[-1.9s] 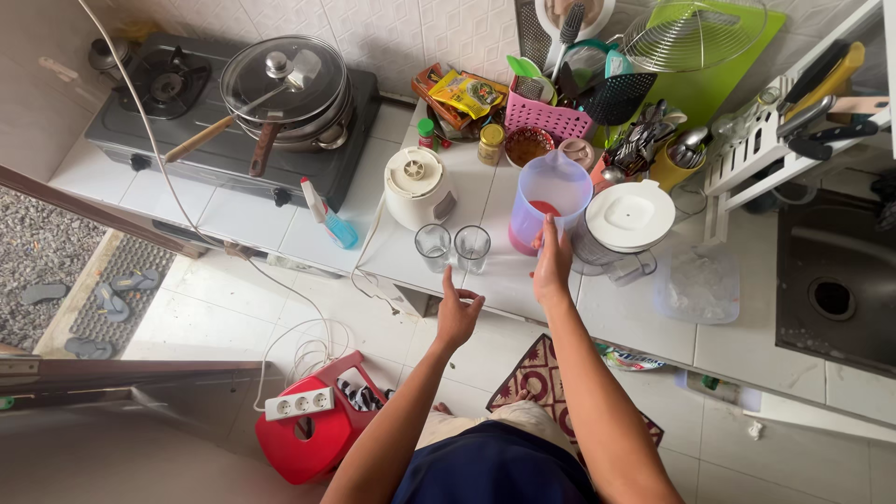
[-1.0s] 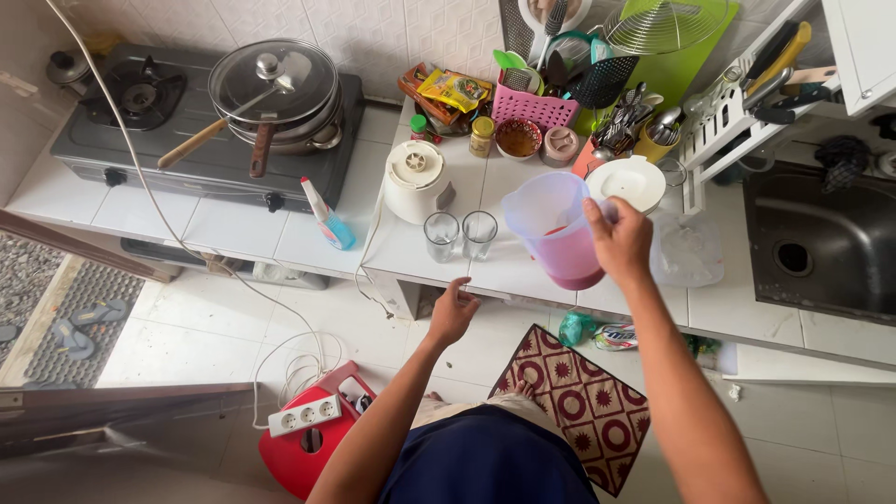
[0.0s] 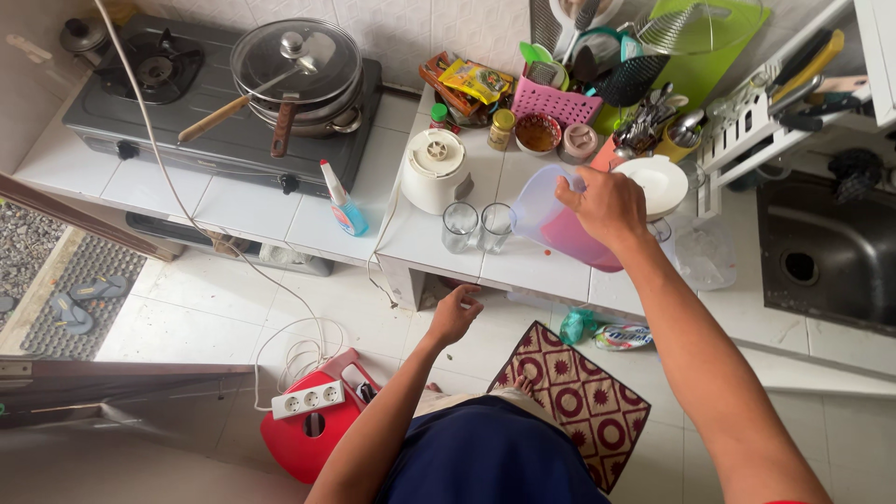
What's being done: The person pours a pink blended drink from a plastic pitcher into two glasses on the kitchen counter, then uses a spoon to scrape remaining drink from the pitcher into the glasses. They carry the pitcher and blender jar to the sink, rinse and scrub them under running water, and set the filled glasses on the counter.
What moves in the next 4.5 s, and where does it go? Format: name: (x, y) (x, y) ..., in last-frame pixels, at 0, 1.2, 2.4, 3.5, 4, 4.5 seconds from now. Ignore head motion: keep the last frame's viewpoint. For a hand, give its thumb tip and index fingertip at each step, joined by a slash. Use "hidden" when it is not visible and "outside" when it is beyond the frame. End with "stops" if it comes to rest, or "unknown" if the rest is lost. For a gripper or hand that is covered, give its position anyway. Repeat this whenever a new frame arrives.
translucent plastic pitcher: (564, 218) (573, 218) (575, 207) (558, 224) (546, 245) (538, 259)
left hand: (479, 307)/(476, 289) (467, 260)/(466, 244) (457, 270)/(455, 256) (460, 279)/(458, 265) (484, 302)/(483, 286) (507, 290)/(481, 248)
right hand: (557, 185)/(580, 192) (537, 183)/(569, 194) (531, 179)/(562, 185) (535, 190)/(566, 199) (550, 225)/(575, 248) (564, 250)/(577, 271)

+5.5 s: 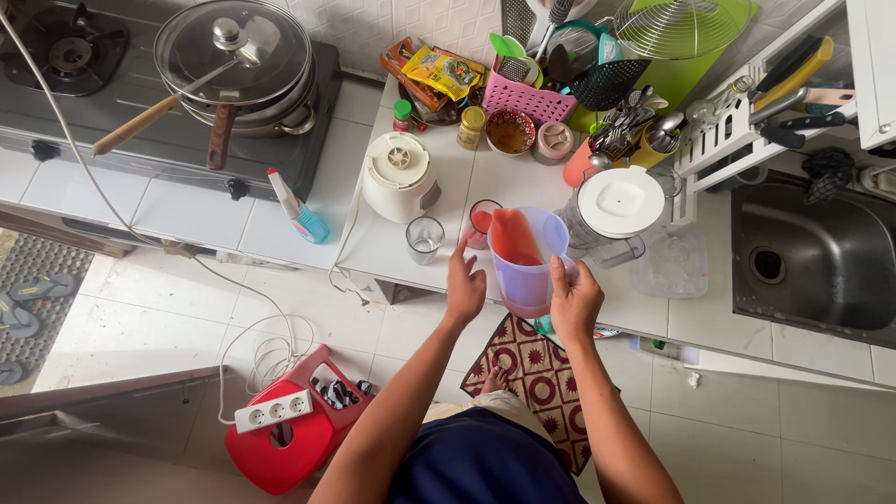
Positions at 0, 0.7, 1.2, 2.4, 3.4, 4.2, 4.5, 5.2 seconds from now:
translucent plastic pitcher: (528, 258) (539, 260) (564, 275) (645, 286) (670, 247) (685, 231) (692, 230) (696, 220)
clear drinking glass: (424, 239) (437, 250) (487, 273) (557, 296) (560, 279) stops
left hand: (479, 277)/(464, 244) (452, 262)/(417, 238) (494, 287)/(470, 252) (554, 308)/(545, 259) (558, 293)/(538, 241) (561, 292)/(546, 238) (564, 294)/(549, 237) (568, 291)/(551, 234)
right hand: (555, 260)/(557, 274) (581, 265)/(575, 287) (624, 278)/(614, 302) (633, 266)/(657, 262) (607, 236)/(633, 220) (608, 226)/(643, 213) (604, 245)/(640, 214) (592, 265)/(645, 223)

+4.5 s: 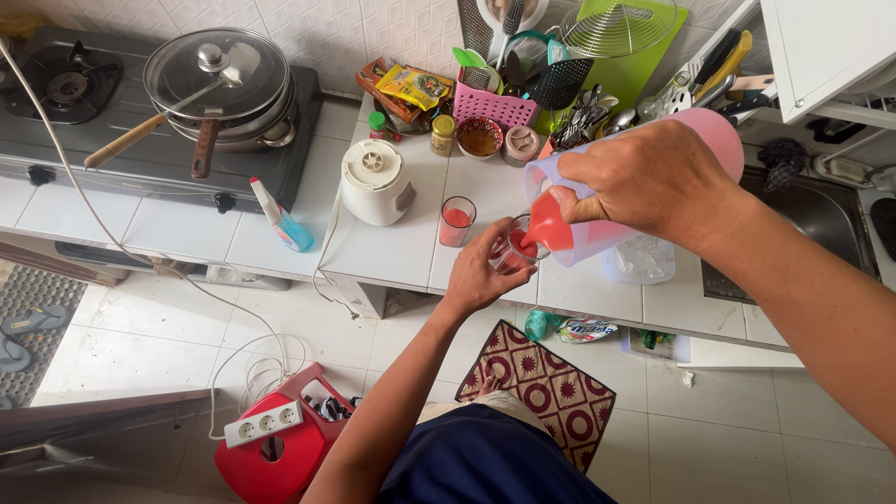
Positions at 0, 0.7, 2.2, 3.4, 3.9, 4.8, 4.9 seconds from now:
translucent plastic pitcher: (626, 189) (625, 176) (631, 170) (567, 229) (525, 253) (506, 209) (509, 209)
clear drinking glass: (515, 244) (519, 240) (520, 239) (478, 244) (436, 247) (414, 242) (414, 242)
left hand: (532, 272)/(513, 221) (535, 268)/(514, 217) (533, 269)/(515, 217) (489, 270)/(466, 219) (452, 267)/(423, 226) (420, 254)/(397, 226) (420, 254)/(398, 225)
right hand: (552, 210)/(582, 181) (542, 227)/(583, 184) (551, 228)/(590, 186) (609, 205)/(622, 216) (581, 241)/(577, 249) (482, 183)/(500, 178) (474, 184)/(498, 187)

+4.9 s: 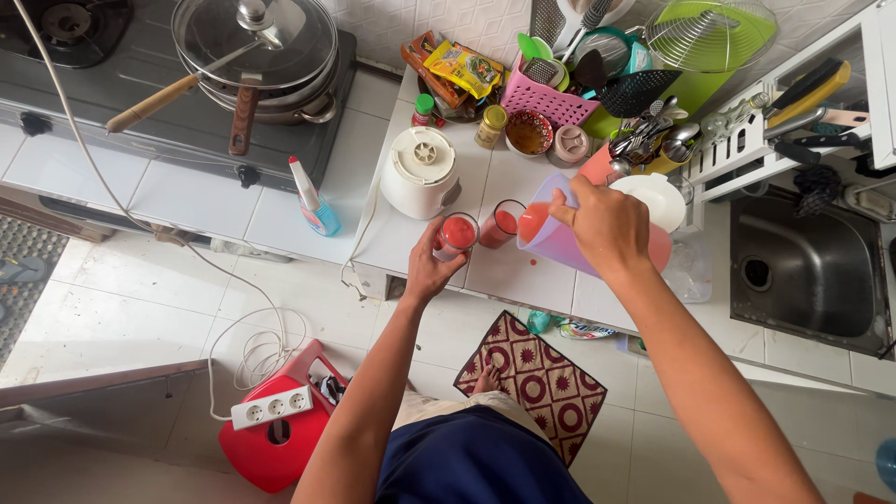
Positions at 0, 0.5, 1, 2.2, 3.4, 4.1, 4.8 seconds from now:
translucent plastic pitcher: (588, 228) (590, 216) (594, 211) (599, 198) (568, 165) (568, 156) (567, 157)
left hand: (468, 254)/(446, 219) (462, 255)/(442, 217) (463, 265)/(436, 217) (572, 344)/(580, 349) (572, 173)/(532, 131) (589, 162)/(555, 120) (592, 162)/(554, 120)
right hand: (554, 196)/(578, 201) (536, 194)/(568, 194) (526, 202)/(557, 198) (535, 234)/(551, 216) (537, 236)/(543, 225) (578, 265)/(593, 213) (770, 399)/(756, 369)

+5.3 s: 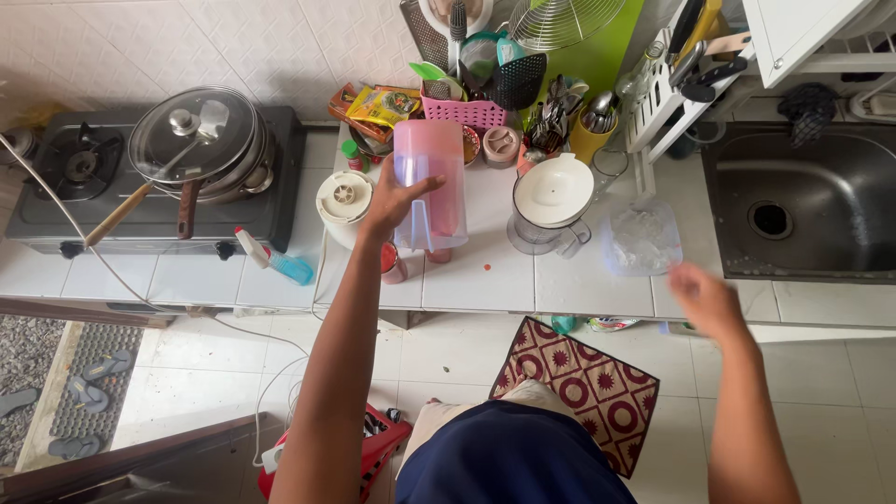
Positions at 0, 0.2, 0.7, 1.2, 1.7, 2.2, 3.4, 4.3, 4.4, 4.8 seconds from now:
translucent plastic pitcher: (430, 183) (436, 185) (434, 187) (434, 182) (431, 178) (428, 175) (427, 171) (422, 168) stops
metal spoon: hidden hidden (597, 107) (626, 82) (555, 364) (500, 307) (470, 235) (453, 224) stops
left hand: (441, 179)/(410, 150) (447, 181)/(413, 151) (446, 184)/(408, 153) (447, 180)/(408, 151) (440, 171)/(407, 151) (436, 162)/(406, 152) (432, 157)/(401, 153) (424, 145)/(408, 150) stops
right hand: (670, 284)/(674, 272) (659, 182)/(661, 177) (593, 121)/(597, 117) (634, 73)/(641, 74) (579, 295)/(563, 298) (520, 331)/(517, 324) (475, 249)/(478, 242) (464, 223)/(467, 217) (466, 214)/(468, 207) (457, 224)/(457, 218)

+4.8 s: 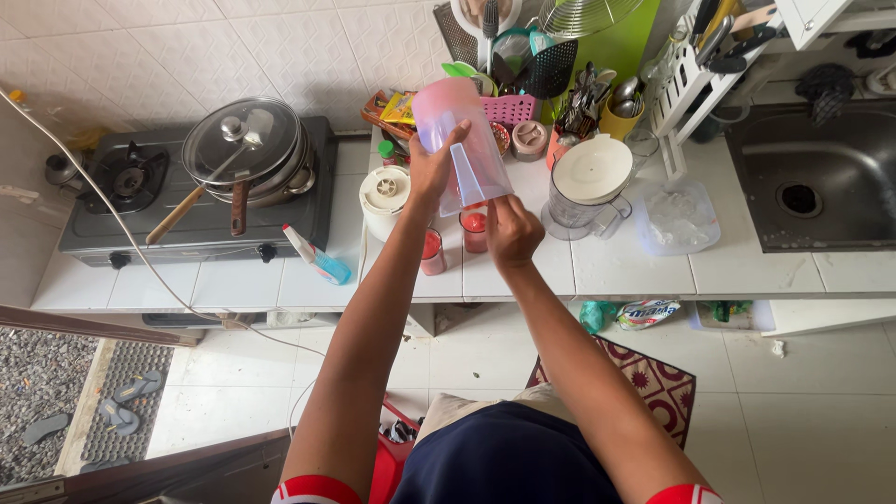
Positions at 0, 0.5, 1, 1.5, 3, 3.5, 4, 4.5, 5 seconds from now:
metal spoon: (490, 197) (497, 194) (499, 196) (497, 199) (501, 201) (497, 207) stops
left hand: (463, 123)/(435, 130) (465, 126)/(432, 127) (470, 128)/(430, 124) (472, 128)/(431, 125) (468, 134)/(430, 126) (471, 135)/(431, 123) stops
right hand: (495, 198)/(494, 192) (506, 197)/(507, 191) (506, 200)/(508, 194) (503, 205)/(504, 196) (506, 210)/(508, 201) (501, 218)/(504, 213) (505, 221)/(509, 223) (504, 222)/(506, 223) (505, 217)/(508, 214)

